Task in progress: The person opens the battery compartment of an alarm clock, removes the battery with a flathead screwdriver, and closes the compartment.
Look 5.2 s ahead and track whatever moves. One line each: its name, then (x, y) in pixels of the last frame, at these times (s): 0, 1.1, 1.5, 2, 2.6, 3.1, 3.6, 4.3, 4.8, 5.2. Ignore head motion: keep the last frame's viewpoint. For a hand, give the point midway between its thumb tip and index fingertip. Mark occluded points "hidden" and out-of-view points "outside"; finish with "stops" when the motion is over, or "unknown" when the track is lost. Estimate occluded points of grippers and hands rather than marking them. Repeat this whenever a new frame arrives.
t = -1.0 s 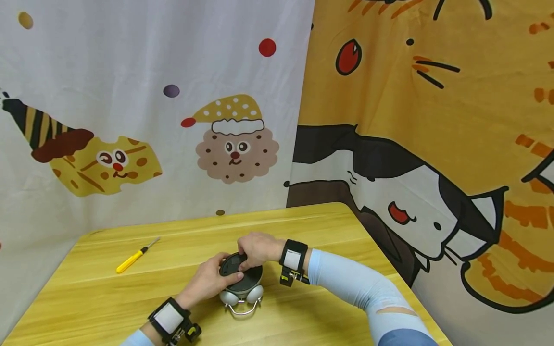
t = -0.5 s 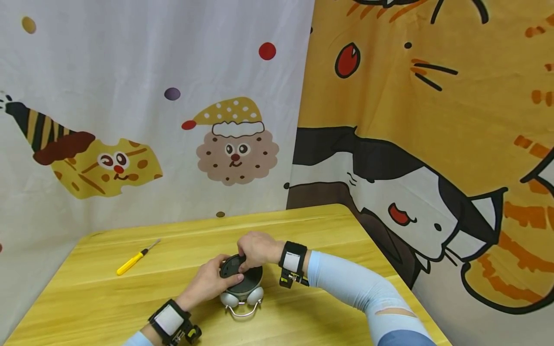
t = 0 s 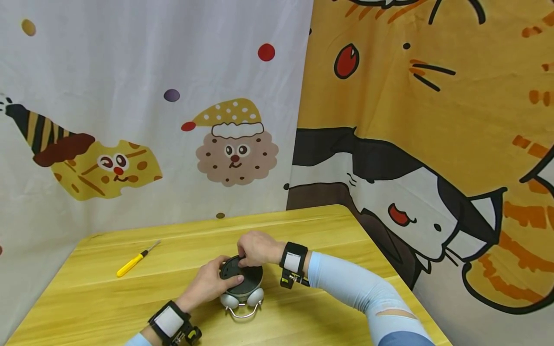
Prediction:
small black battery cover: (240, 262) (241, 263) (241, 262) (242, 261) (248, 255) (257, 251) (263, 249) (277, 247) (281, 249) (287, 253)
right hand: (243, 264) (241, 261) (241, 262) (241, 260) (249, 253) (259, 250) (265, 249) (280, 246) (284, 249) (291, 253)

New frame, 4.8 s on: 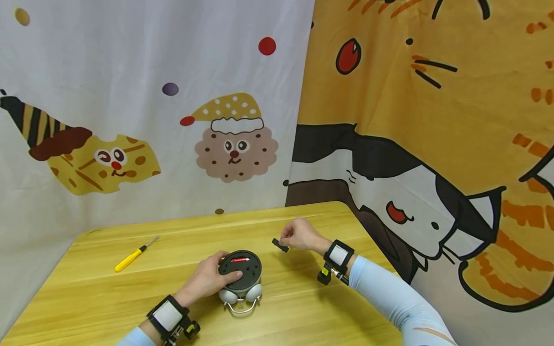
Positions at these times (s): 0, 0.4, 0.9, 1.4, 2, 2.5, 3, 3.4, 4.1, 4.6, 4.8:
small black battery cover: (280, 245) (285, 250) (295, 251) (305, 250) (314, 251) (313, 252) (309, 251) stops
right hand: (283, 245) (290, 249) (299, 251) (310, 250) (319, 251) (318, 252) (314, 251) (311, 250) (312, 246) stops

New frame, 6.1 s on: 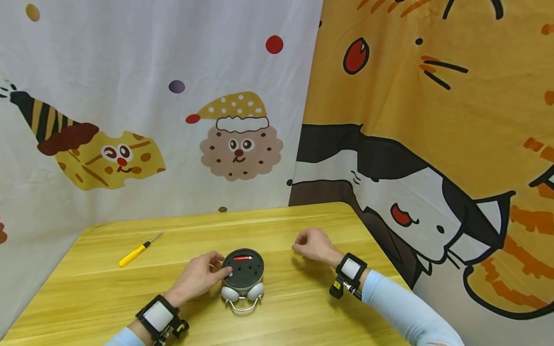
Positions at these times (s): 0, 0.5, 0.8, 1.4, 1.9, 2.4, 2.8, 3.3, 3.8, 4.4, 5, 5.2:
left hand: (229, 268) (228, 265) (225, 263) (205, 255) (187, 253) (170, 249) (152, 245) (142, 257) (141, 255) (138, 257) stops
right hand: (298, 249) (293, 252) (293, 253) (291, 256) (287, 258) stops

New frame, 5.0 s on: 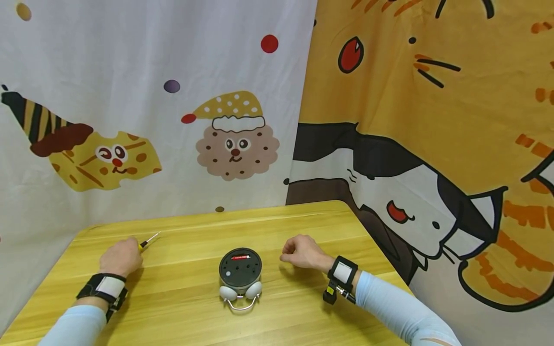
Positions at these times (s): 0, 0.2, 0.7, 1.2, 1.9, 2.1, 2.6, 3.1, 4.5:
yellow-handled screwdriver: (138, 249) (138, 248) (143, 242) (153, 237) (177, 228) (184, 228) (199, 231) (213, 234) (239, 239)
left hand: (133, 257) (133, 256) (139, 251) (151, 242) (177, 231) (185, 231) (200, 234) (214, 237) (241, 245)
right hand: (284, 259) (284, 258) (285, 258) (284, 258) (279, 258) (277, 258) (267, 256) (254, 252) (242, 245)

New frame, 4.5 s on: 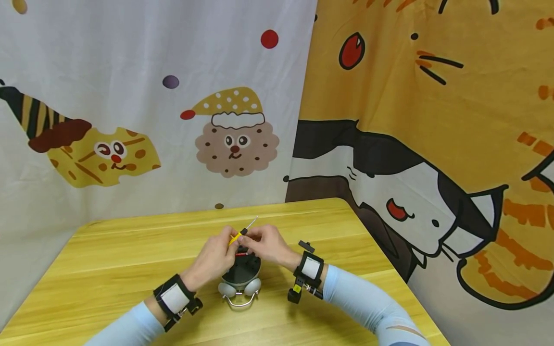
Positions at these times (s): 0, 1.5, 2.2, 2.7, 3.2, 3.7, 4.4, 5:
yellow-handled screwdriver: (238, 236) (247, 241) (253, 242) (259, 241) (260, 238) (262, 233) (269, 227) (283, 232)
left hand: (240, 243) (242, 250) (238, 261) (238, 263) (236, 263) (236, 261) stops
right hand: (241, 242) (248, 243) (255, 245) (258, 244) (259, 241) (260, 234) (270, 224) (287, 215)

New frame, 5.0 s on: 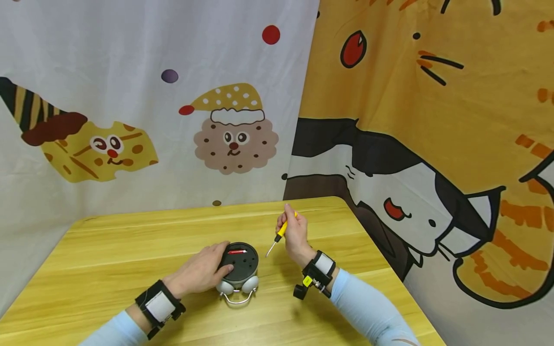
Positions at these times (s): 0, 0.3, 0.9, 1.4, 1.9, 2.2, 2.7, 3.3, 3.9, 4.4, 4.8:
yellow-handled screwdriver: (282, 231) (282, 227) (280, 229) (272, 229) (269, 230) (266, 230) stops
right hand: (286, 214) (287, 209) (284, 213) (276, 214) (272, 218) (269, 221) (264, 224) (257, 223) (258, 227) (259, 223) (267, 218)

